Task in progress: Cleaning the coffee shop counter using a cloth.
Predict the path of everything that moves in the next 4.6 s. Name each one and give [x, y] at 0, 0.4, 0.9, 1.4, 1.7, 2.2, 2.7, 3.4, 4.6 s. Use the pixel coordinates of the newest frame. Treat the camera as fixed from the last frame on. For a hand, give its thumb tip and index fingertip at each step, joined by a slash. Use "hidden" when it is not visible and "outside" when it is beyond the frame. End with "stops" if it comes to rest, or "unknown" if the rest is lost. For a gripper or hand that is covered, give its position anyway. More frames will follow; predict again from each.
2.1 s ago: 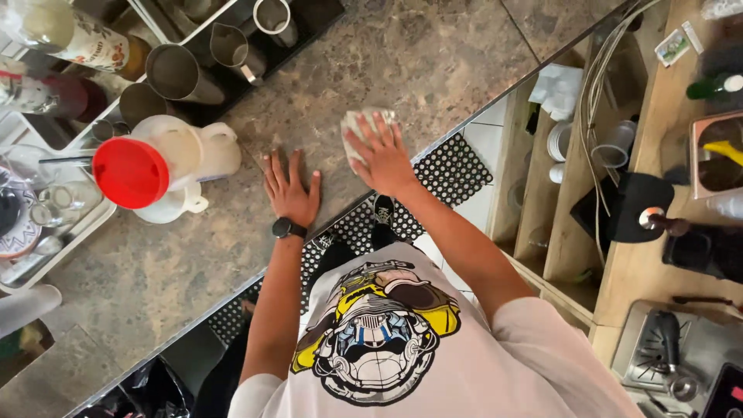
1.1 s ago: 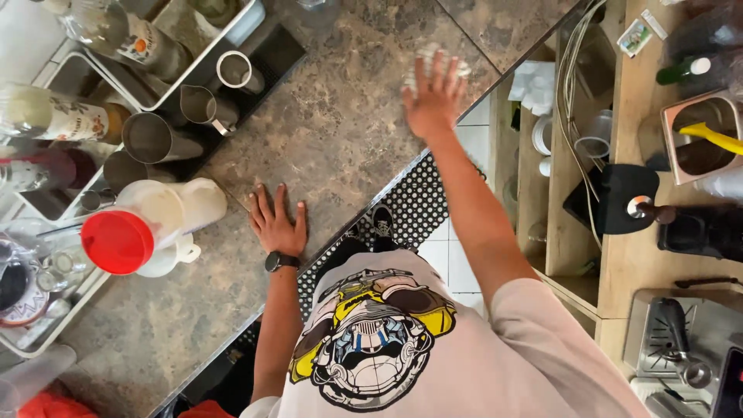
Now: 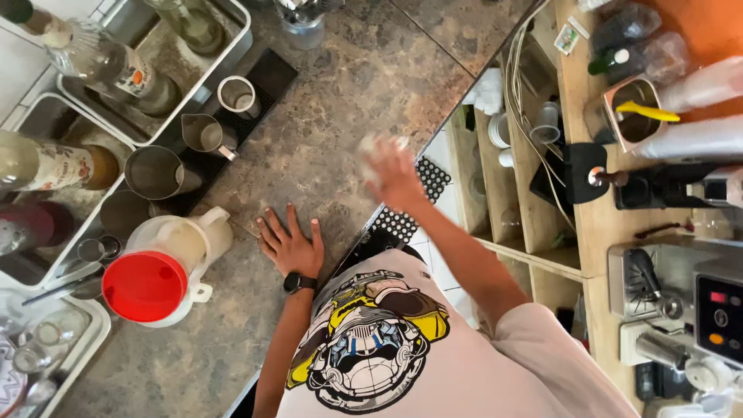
pale striped cleaning cloth: [384, 157] [353, 147] [448, 70] [409, 119] [459, 33] [456, 55] [425, 74] [446, 83] [405, 114]
left hand: [317, 221]/[291, 205] [316, 220]/[288, 206] [318, 217]/[290, 203] [346, 155]/[317, 136] [344, 152]/[316, 132] [344, 154]/[317, 134] [344, 151]/[316, 131] [344, 153]/[315, 134] [338, 157]/[308, 137]
right hand: [366, 182]/[363, 151] [330, 171]/[328, 138] [423, 85]/[433, 55] [395, 151]/[384, 118] [428, 47]/[443, 16] [434, 75]/[439, 40] [403, 106]/[406, 64] [425, 109]/[422, 76] [391, 150]/[381, 121]

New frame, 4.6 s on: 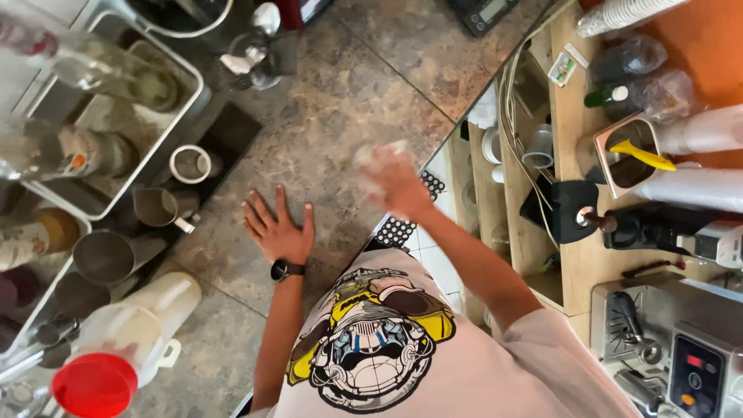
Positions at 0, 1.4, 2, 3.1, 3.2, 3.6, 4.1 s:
pale striped cleaning cloth: [383, 164] [402, 154] [402, 161] [347, 194] [363, 200] [363, 152] [398, 140]
left hand: [311, 206]/[280, 186] [310, 220]/[290, 201] [321, 237]/[298, 220] [314, 239]/[294, 220] stops
right hand: [368, 199]/[357, 169] [382, 174]/[380, 143] [387, 183]/[379, 156] [332, 221]/[323, 192] [350, 225]/[338, 197] [332, 174]/[341, 145] [372, 153]/[381, 123]

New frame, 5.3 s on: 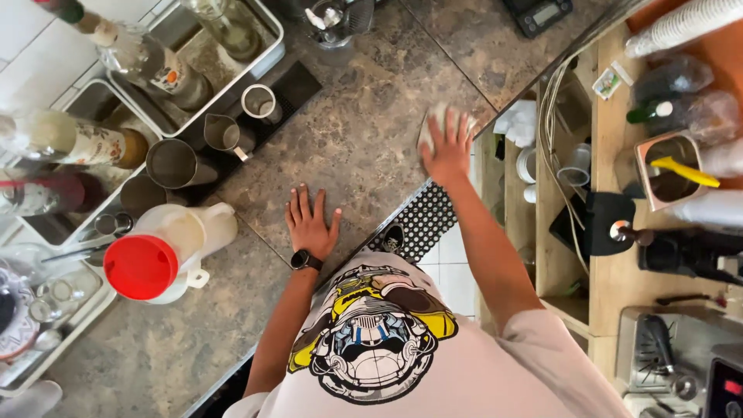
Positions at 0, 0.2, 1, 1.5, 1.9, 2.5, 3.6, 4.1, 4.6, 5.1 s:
pale striped cleaning cloth: [447, 130] [414, 121] [381, 178] [396, 143] [433, 143] [424, 151] [373, 194] [375, 157] [432, 118] [453, 119]
right hand: [421, 146]/[429, 117] [387, 137]/[396, 106] [365, 205]/[360, 176] [377, 165]/[380, 134] [413, 162]/[417, 132] [403, 171]/[406, 141] [359, 220]/[352, 192] [353, 179]/[352, 149] [403, 127]/[417, 99] [425, 134]/[436, 101]

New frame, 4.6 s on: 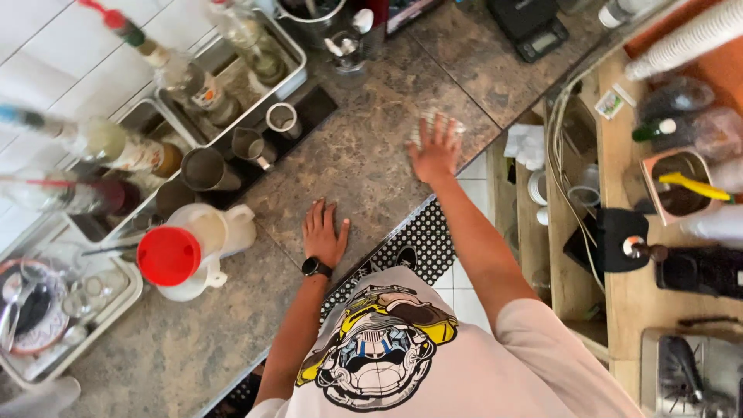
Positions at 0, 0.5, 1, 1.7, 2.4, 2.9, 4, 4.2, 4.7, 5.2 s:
pale striped cleaning cloth: [437, 135] [456, 136] [412, 167] [437, 164] [440, 164] [372, 215] [363, 171] [345, 212] [380, 158] [423, 135]
left hand: [347, 220]/[334, 205] [351, 224]/[333, 206] [352, 226]/[334, 207] [349, 224]/[332, 207] [352, 226]/[335, 210] [347, 228]/[332, 210] [320, 250]/[304, 232] [317, 246]/[302, 228] [323, 249]/[306, 230] [311, 250]/[298, 234]
right hand: [408, 143]/[422, 118] [430, 150]/[440, 119] [387, 187]/[387, 158] [423, 175]/[426, 155] [422, 177]/[419, 153] [361, 243]/[351, 219] [347, 192]/[338, 166] [339, 240]/[325, 218] [368, 181]/[358, 157] [400, 151]/[404, 126]

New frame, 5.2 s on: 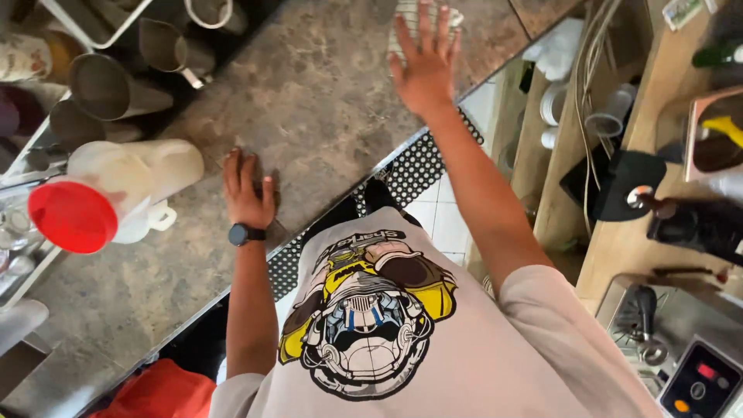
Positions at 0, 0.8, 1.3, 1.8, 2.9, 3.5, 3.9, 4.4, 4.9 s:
pale striped cleaning cloth: [424, 31] [436, 48] [456, 70] [400, 113] [362, 70] [412, 17] [442, 47] [362, 120] [377, 89]
left hand: [270, 177]/[254, 156] [281, 170]/[265, 149] [284, 165]/[267, 144] [277, 165]/[264, 142] [298, 134]/[280, 100] [298, 134]/[280, 100] [297, 136]/[279, 102] [298, 136]/[280, 102] [299, 136]/[285, 105]
right hand: [390, 52]/[399, 14] [399, 69]/[412, 26] [427, 87]/[435, 53] [380, 133]/[371, 100] [336, 93]/[333, 49] [374, 27]/outside [409, 61]/[415, 24] [350, 156]/[339, 128] [354, 115]/[348, 78]

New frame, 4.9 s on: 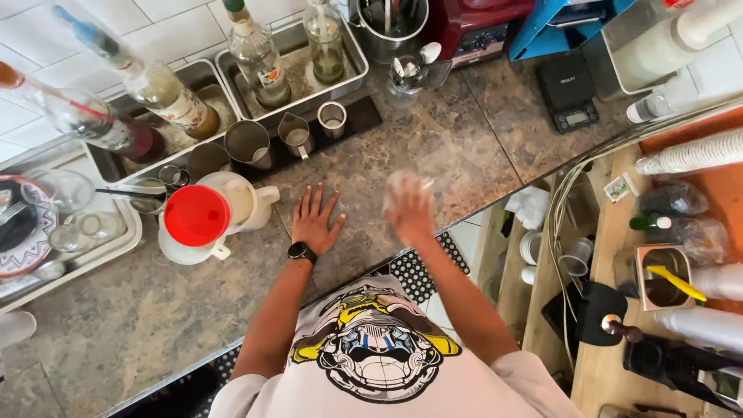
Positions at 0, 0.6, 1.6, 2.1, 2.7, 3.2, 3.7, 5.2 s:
pale striped cleaning cloth: [407, 193] [418, 184] [470, 187] [398, 210] [460, 173] [531, 139] [530, 142] [436, 141]
right hand: [387, 208]/[388, 182] [392, 200]/[397, 173] [445, 193]/[455, 170] [377, 230]/[376, 206] [432, 185]/[441, 159] [503, 137]/[523, 120] [504, 143]/[521, 125] [419, 160]/[421, 134]

